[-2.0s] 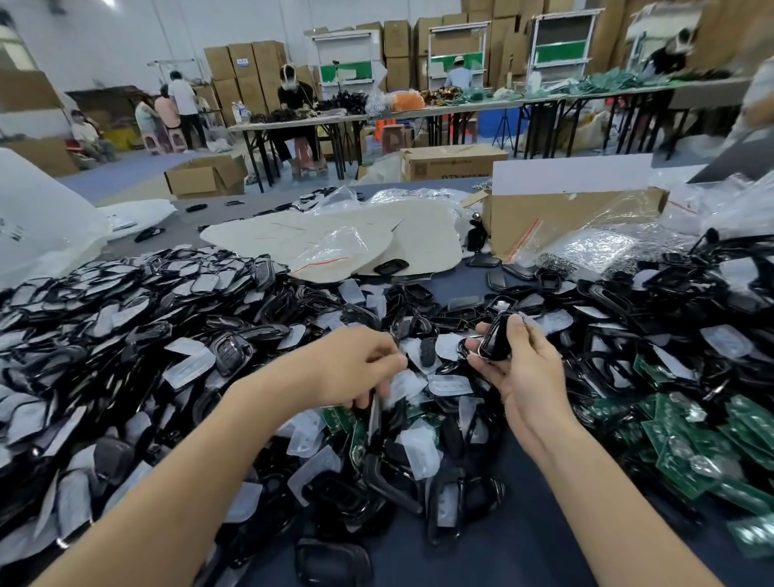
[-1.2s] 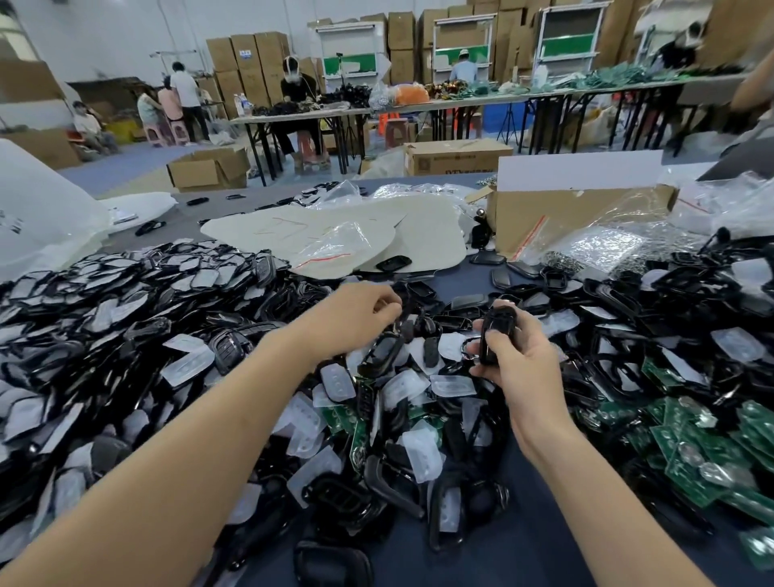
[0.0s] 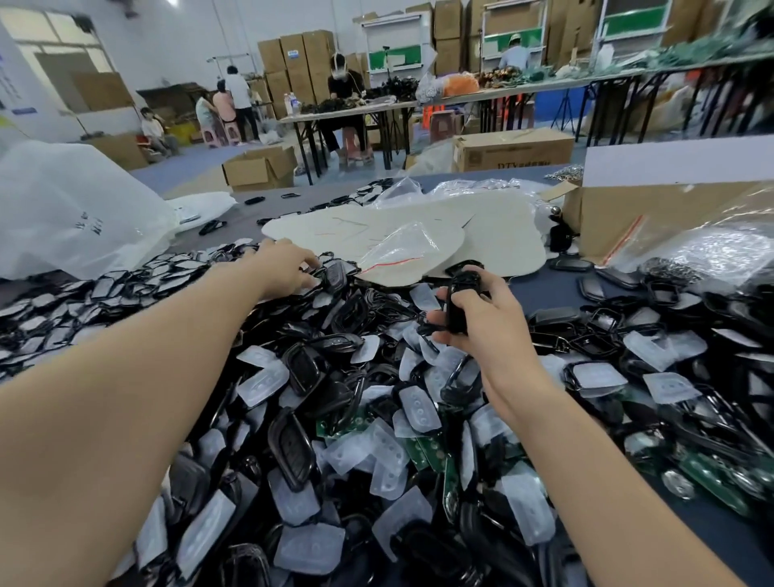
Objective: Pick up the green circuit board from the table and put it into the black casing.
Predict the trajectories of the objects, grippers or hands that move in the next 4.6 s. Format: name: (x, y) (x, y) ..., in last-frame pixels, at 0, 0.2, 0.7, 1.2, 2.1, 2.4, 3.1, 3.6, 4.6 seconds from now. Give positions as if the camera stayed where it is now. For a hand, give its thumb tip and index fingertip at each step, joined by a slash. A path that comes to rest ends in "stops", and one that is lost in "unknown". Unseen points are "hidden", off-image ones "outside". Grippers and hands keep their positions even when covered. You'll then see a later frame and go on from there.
black key fob casing: (462, 298) (460, 298) (476, 290) (610, 397) (634, 444) (634, 447) (637, 476) (632, 471) (631, 469)
black casing half with grey button pad: hidden hidden hidden (530, 344) (577, 395) (586, 388) (606, 407) (596, 405) (558, 380)
left hand: (317, 278)/(316, 266) (317, 283)/(316, 272) (316, 287)/(316, 276) (549, 332)/(541, 319) (588, 400)/(622, 378) (569, 397)/(596, 363) (574, 386)/(612, 357) (568, 394)/(619, 371) (572, 384)/(586, 376)
right hand: (458, 293)/(457, 267) (455, 292)/(455, 266) (474, 288)/(475, 260) (599, 380)/(578, 356) (602, 379)/(594, 373) (613, 376)/(607, 378) (583, 398)/(573, 392) (601, 391)/(581, 388) (597, 385)/(574, 371)

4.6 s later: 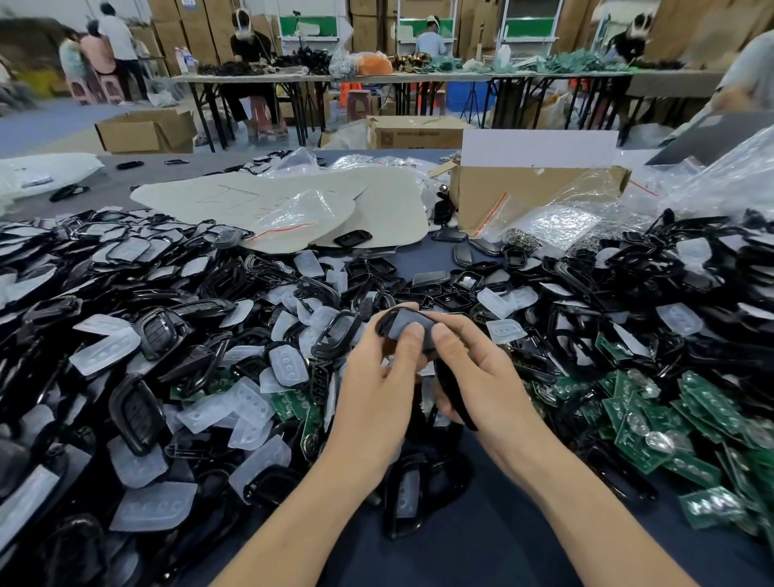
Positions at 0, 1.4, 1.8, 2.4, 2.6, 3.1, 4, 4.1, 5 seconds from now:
black key fob casing: (453, 391) (526, 304) (557, 306) (549, 314) (514, 320) (470, 325) (425, 335) stops
black casing half with grey button pad: (409, 327) (474, 394) (521, 481) stops
green circuit board: hidden hidden hidden (497, 379) (445, 346) (409, 327) (415, 340) stops
left hand: (414, 327)/(425, 319) (474, 391)/(487, 376) (536, 421)/(508, 404) (492, 374)/(471, 383) (437, 343)/(444, 353) (409, 324)/(420, 316) (414, 332)/(411, 316) stops
right hand: (432, 326)/(414, 314) (510, 306)/(518, 289) (551, 304)/(556, 291) (535, 304)/(528, 293) (493, 318)/(496, 299) (455, 337)/(443, 323) (422, 361)/(407, 339) stops

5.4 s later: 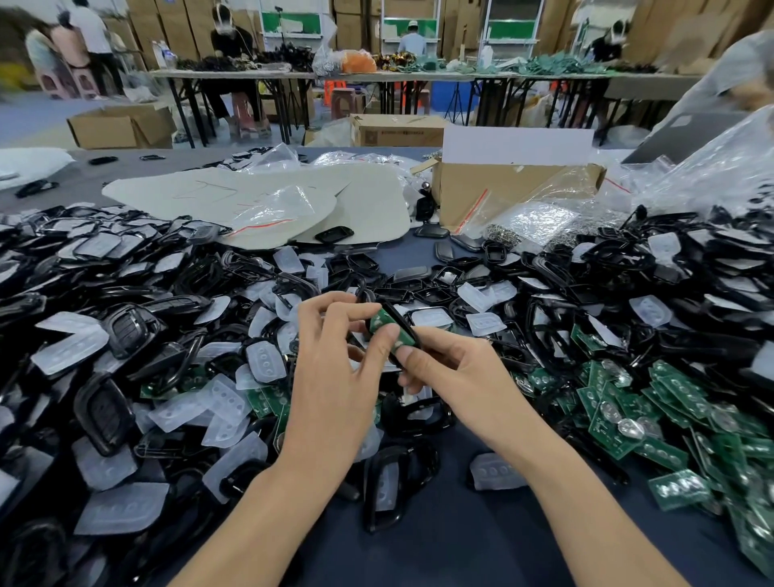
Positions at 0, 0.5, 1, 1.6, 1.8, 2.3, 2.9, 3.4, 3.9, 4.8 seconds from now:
black key fob casing: (398, 326) (396, 326) (395, 330) (434, 316) (518, 295) (508, 310) (426, 338) (430, 342) (431, 350) (422, 358)
black casing half with grey button pad: (497, 471) (497, 471) (497, 471) (497, 471) (497, 471) (471, 400) (392, 328) (374, 315) (402, 327) (416, 353)
green circuit board: (391, 329) (391, 330) (394, 334) (436, 316) (521, 293) (515, 305) (428, 335) (428, 340) (424, 351) hidden
left hand: (393, 325)/(385, 307) (396, 322)/(380, 288) (396, 325)/(391, 310) (397, 326)/(402, 312) (486, 410)/(475, 407) (481, 408)/(461, 402) (400, 338)/(381, 332) (380, 322)/(364, 322) (401, 342)/(387, 326) (427, 359)/(422, 347)
right hand: (397, 351)/(382, 338) (397, 352)/(387, 339) (398, 350)/(384, 340) (426, 328)/(421, 309) (503, 296)/(505, 287) (496, 304)/(512, 278) (404, 347)/(406, 315) (408, 336)/(401, 306) (401, 339)/(413, 368) (435, 321)/(403, 346)

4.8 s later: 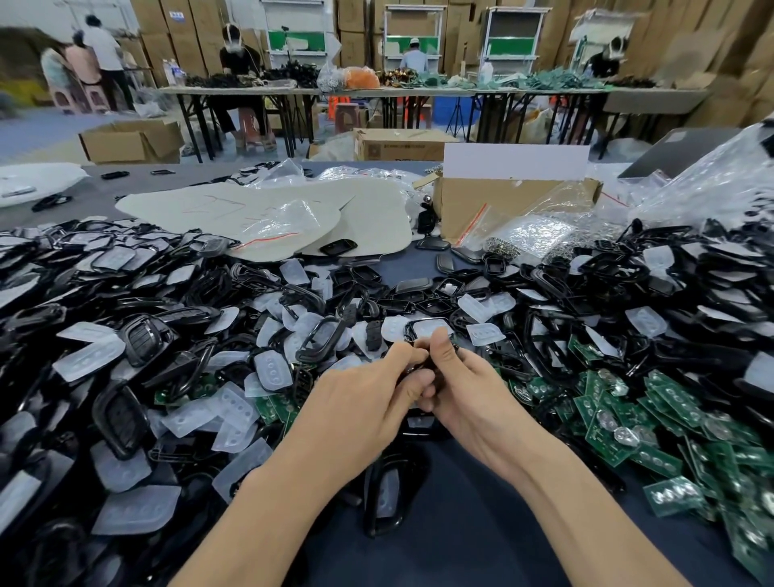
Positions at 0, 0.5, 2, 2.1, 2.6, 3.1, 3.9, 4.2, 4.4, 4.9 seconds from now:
black key fob casing: (422, 367) (419, 347) (411, 340) (410, 339) (407, 339) (404, 344) (414, 343) (409, 346) (409, 344) (422, 354)
black casing half with grey button pad: (417, 362) (415, 345) (411, 340) (410, 339) (407, 339) (404, 344) (414, 343) (409, 346) (409, 344) (422, 354)
left hand: (427, 368)/(422, 357) (404, 348)/(408, 336) (392, 330)/(407, 315) (388, 330)/(404, 317) (382, 319)/(398, 320) (386, 337)/(402, 323) (403, 335)/(415, 321) (395, 342)/(412, 326) (393, 339)/(411, 324) (407, 346)/(411, 327)
right hand: (435, 332)/(404, 355) (424, 334)/(406, 324) (429, 332)/(412, 319) (428, 332)/(409, 315) (403, 351)/(408, 300) (418, 336)/(402, 322) (410, 346)/(408, 328) (409, 352)/(402, 331) (409, 351)/(404, 329) (433, 327)/(400, 320)

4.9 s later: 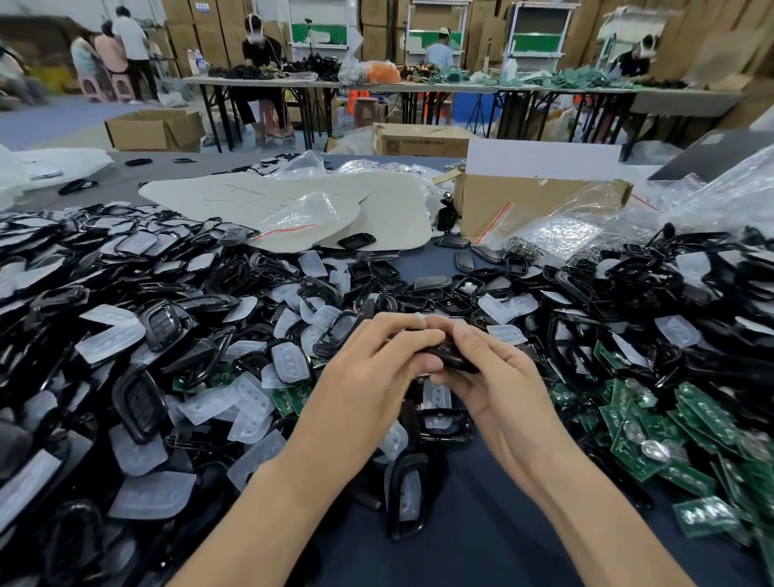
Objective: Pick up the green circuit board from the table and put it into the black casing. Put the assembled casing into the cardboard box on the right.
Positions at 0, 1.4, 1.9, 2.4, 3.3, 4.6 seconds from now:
black key fob casing: (445, 353) (455, 337) hidden hidden hidden hidden
black casing half with grey button pad: (445, 353) (455, 337) hidden hidden hidden hidden
green circuit board: hidden hidden hidden hidden (562, 372) (373, 315)
right hand: (457, 326)/(423, 318) (451, 338)/(444, 325) unknown

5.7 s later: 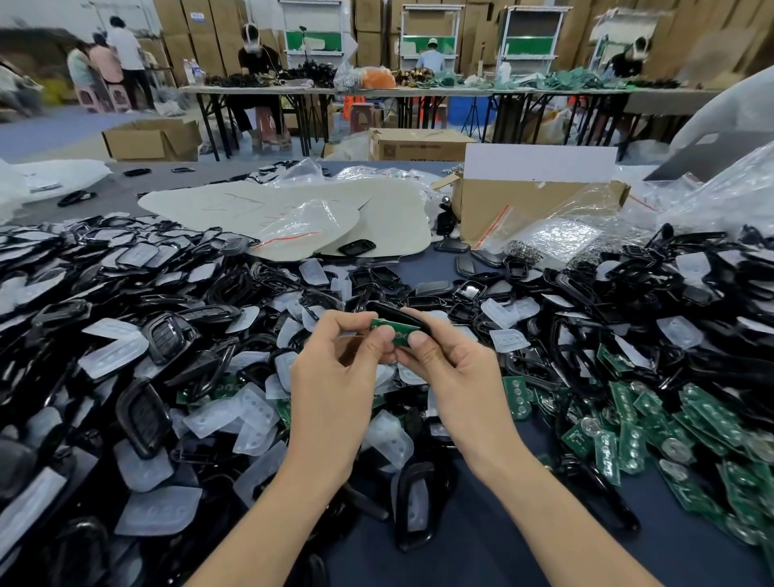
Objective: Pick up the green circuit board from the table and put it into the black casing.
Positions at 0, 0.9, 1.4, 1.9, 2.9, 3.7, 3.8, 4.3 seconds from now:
black key fob casing: (400, 322) (395, 328) (345, 338) (278, 249) (343, 293) (448, 371) (446, 373) (443, 381)
green circuit board: (394, 332) (389, 330) (347, 338) (281, 244) (337, 292) (446, 371) (440, 376) (435, 384)
black casing half with grey button pad: hidden hidden hidden hidden (218, 242) (409, 336) (416, 341) (425, 350)
left hand: (383, 328)/(381, 323) (382, 324)/(358, 316) (329, 330)/(338, 313) (54, 242)/(62, 258) (219, 245)/(229, 234) (413, 350)/(411, 329) (417, 359)/(418, 326) (420, 367)/(425, 326)
right hand: (411, 336)/(397, 310) (400, 340)/(387, 317) (333, 351)/(324, 335) (267, 243)/(263, 231) (334, 288)/(318, 272) (439, 368)/(435, 339) (433, 376)/(430, 341) (424, 380)/(430, 327)

